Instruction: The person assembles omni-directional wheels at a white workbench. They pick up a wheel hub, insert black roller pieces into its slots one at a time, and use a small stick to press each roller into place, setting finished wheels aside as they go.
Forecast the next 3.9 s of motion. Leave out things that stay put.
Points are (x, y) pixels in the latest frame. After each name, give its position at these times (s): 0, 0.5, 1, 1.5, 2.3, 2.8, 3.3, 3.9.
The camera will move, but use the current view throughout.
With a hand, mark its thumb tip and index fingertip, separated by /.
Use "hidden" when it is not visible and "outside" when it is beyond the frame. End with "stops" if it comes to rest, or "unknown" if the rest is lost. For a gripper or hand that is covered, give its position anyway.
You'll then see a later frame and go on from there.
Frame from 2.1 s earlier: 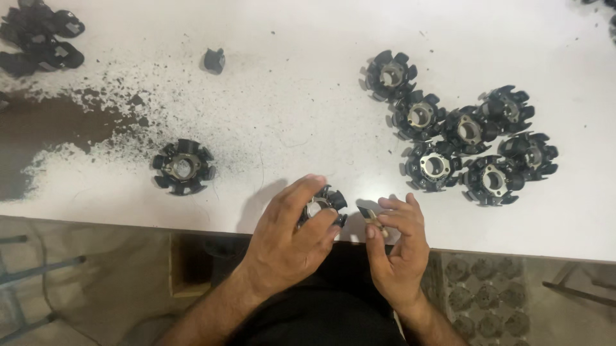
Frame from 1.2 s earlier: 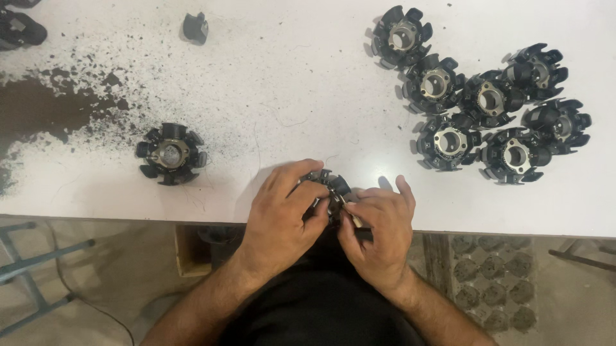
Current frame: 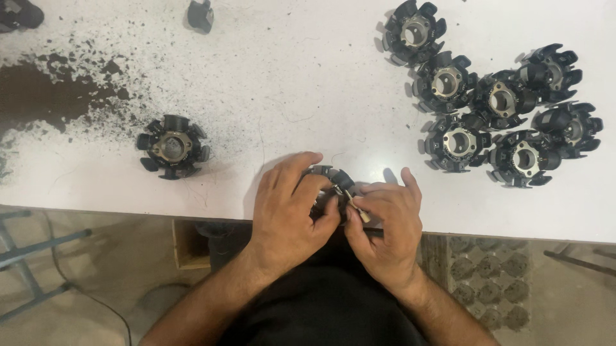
small blade with cream taped handle: (358, 209) (355, 207) (362, 206) (341, 193) (364, 197) (361, 192) (350, 204) (345, 204)
left hand: (331, 200)/(327, 183) (331, 206)/(330, 197) (329, 192)/(325, 189) (324, 196)/(322, 188) (321, 189)/(312, 181) (316, 200)/(324, 186) (322, 194)/(320, 182) (314, 206)/(313, 195)
right hand: (349, 208)/(358, 201) (348, 206)/(353, 198) (353, 205)/(362, 198) (345, 204)/(348, 198) (354, 194)/(363, 186) (351, 195)/(358, 184) (340, 207)/(347, 197) (339, 207)/(347, 200)

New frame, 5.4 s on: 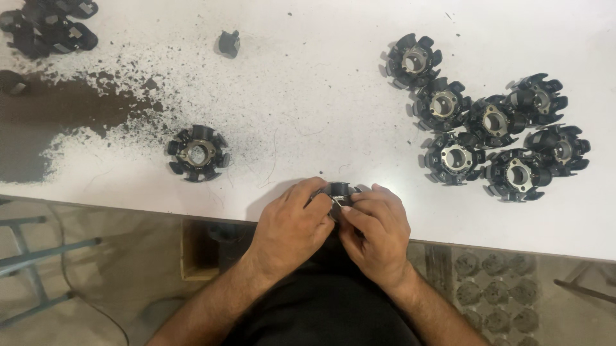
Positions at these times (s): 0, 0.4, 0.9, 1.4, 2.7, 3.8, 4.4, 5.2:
small blade with cream taped handle: (341, 207) (422, 158) (405, 189) (357, 213) (354, 216) (361, 206) (361, 208) (353, 218)
black wheel hub with metal centre: (337, 204) (389, 150) (398, 132) stops
black wheel hub with metal centre: (197, 154) (197, 154) (314, 203) (330, 200) (330, 200) (330, 206) stops
left hand: (327, 215)/(326, 200) (277, 189)/(246, 159) (330, 233)/(319, 160) (334, 211)/(328, 196) (327, 201)/(326, 194) (325, 201)/(325, 183) (330, 204)/(330, 190) (322, 201)/(320, 194)
right hand: (342, 213)/(347, 209) (406, 154)/(415, 153) (404, 195)/(415, 187) (354, 217)/(363, 206) (347, 213)/(352, 206) (356, 205)/(361, 197) (355, 209)/(362, 201) (346, 219)/(354, 210)

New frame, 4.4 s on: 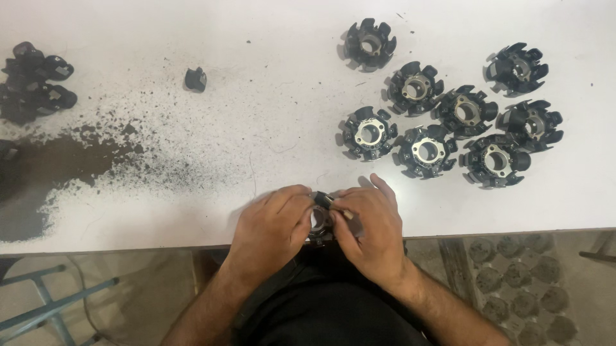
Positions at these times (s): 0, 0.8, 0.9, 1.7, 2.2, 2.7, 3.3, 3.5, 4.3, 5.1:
small blade with cream taped handle: (343, 211) (338, 223) (337, 222) (333, 221) (325, 211) (382, 200) (391, 206) stops
black wheel hub with metal centre: (370, 133) (370, 133) (370, 133) (370, 133) (370, 133) (370, 133) (370, 133) (391, 131) (494, 166) outside
black wheel hub with metal centre: (317, 217) (315, 216) (314, 215) (313, 216) (314, 216) (317, 222) (372, 124) (390, 117) (493, 155) outside
black wheel hub with metal centre: (370, 43) (370, 43) (370, 43) (370, 43) (370, 43) (370, 43) (370, 43) (370, 43) (370, 43) (405, 44)
black wheel hub with metal centre: (415, 88) (415, 88) (415, 88) (415, 88) (415, 88) (415, 88) (415, 88) (415, 88) (415, 88) (413, 59)
black wheel hub with metal centre: (466, 112) (466, 112) (466, 112) (466, 112) (466, 112) (466, 112) (466, 112) (466, 112) (482, 178) outside
black wheel hub with metal centre: (531, 126) (531, 126) (531, 126) (531, 126) (531, 126) (531, 126) (531, 126) (531, 126) (569, 143) outside
black wheel hub with metal centre: (496, 161) (496, 161) (496, 161) (496, 161) (496, 161) (496, 161) (496, 161) (496, 161) (581, 135) outside
black wheel hub with metal centre: (427, 151) (427, 151) (427, 151) (427, 151) (427, 151) (427, 151) (492, 168) (521, 160) (607, 129) outside
left hand: (310, 213)/(308, 199) (303, 211)/(300, 204) (305, 211)/(302, 200) (300, 220)/(296, 210) (300, 221)/(293, 222) (341, 257)/(327, 194) (398, 161)/(398, 95) (422, 158)/(422, 88) (504, 202)/(558, 141) (447, 85)/(438, 15)
right hand: (335, 213)/(338, 205) (329, 224)/(333, 215) (329, 224)/(333, 215) (325, 221)/(324, 214) (321, 220)/(318, 214) (387, 209)/(391, 202) (454, 191)/(485, 173) (474, 184)/(513, 168) (554, 153)/(592, 137) (501, 82)/(538, 58)

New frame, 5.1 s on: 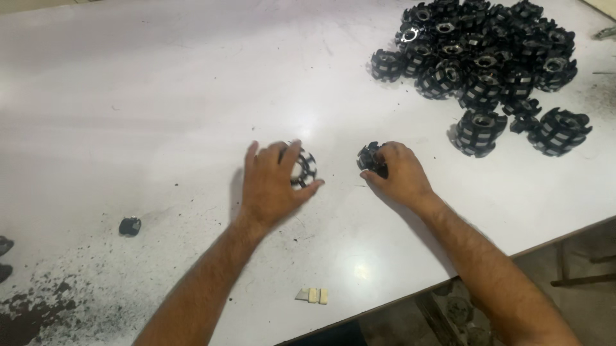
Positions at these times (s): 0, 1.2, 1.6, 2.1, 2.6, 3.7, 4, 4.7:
small blade with cream taped handle: (312, 295) (312, 295) (309, 294) (277, 196) outside (268, 299) (273, 294) (285, 301)
black wheel hub with metal centre: hidden outside outside outside outside (169, 313) (251, 323) (261, 321)
black wheel hub with metal centre: hidden outside outside outside outside (161, 332) (154, 323) (154, 323)
left hand: (319, 190)/(297, 148) outside (151, 330)/(135, 302) (184, 342)/(176, 301) outside outside/(140, 284) outside/(219, 287) (239, 324)/(230, 316)
right hand: (365, 175)/(382, 155) (393, 80)/(415, 73) (322, 307)/(316, 287) (284, 198)/(284, 178) outside (271, 319)/(271, 292) (280, 310)/(278, 293) (284, 305)/(285, 296)

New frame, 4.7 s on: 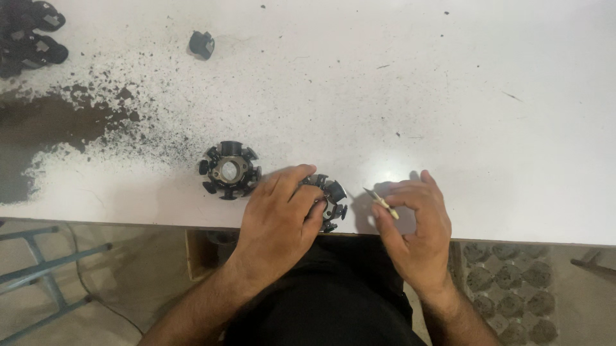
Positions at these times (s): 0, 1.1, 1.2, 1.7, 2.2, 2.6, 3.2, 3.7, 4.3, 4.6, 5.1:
small blade with cream taped handle: (382, 203) (344, 215) (344, 215) (347, 216) (329, 203) (348, 208) (348, 208) (339, 215) (322, 208) (394, 179) (364, 214)
black wheel hub with metal centre: (321, 203) (321, 204) (322, 204) (324, 202) (324, 200) (321, 205) (319, 208) (322, 209) (322, 207) (380, 172) (436, 137)
black wheel hub with metal centre: (229, 170) (229, 170) (229, 170) (229, 170) (229, 170) (229, 170) (229, 170) (229, 170) (229, 170) (229, 170) (310, 203)
left hand: (322, 207)/(316, 195) (320, 213)/(314, 204) (324, 213)/(317, 204) (318, 203)/(314, 202) (314, 202)/(312, 200) (312, 203)/(306, 182) (315, 204)/(313, 190) (306, 205)/(303, 196) (305, 213)/(301, 201) (260, 186)/(198, 140) (328, 227)/(302, 191)
right hand: (375, 206)/(384, 198) (339, 215)/(342, 205) (338, 215)/(340, 205) (339, 215)/(344, 206) (335, 212)/(335, 205) (343, 206)/(350, 200) (340, 208)/(344, 200) (335, 216)/(340, 210) (329, 216)/(332, 213) (386, 178)/(396, 171) (356, 216)/(364, 208)

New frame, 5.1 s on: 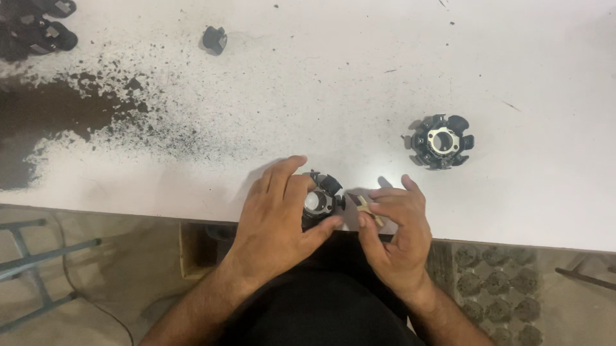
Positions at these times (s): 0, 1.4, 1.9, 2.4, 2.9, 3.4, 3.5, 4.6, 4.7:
small blade with cream taped handle: (371, 211) (337, 207) (327, 197) (343, 200) (340, 197) (340, 194) (340, 201) (333, 205) (334, 209)
left hand: (333, 223)/(310, 187) (318, 196)/(311, 191) (312, 196)/(308, 195) (307, 199)/(294, 184) (307, 189)/(307, 173) (312, 198)/(312, 185) (311, 195)/(309, 181) (307, 198)/(301, 192) (306, 197)/(300, 190)
right hand: (361, 214)/(370, 206) (330, 208)/(333, 196) (330, 207)/(332, 198) (337, 199)/(340, 189) (333, 197)/(336, 187) (334, 199)/(335, 184) (333, 203)/(337, 193) (329, 209)/(331, 200) (329, 209)/(333, 202)

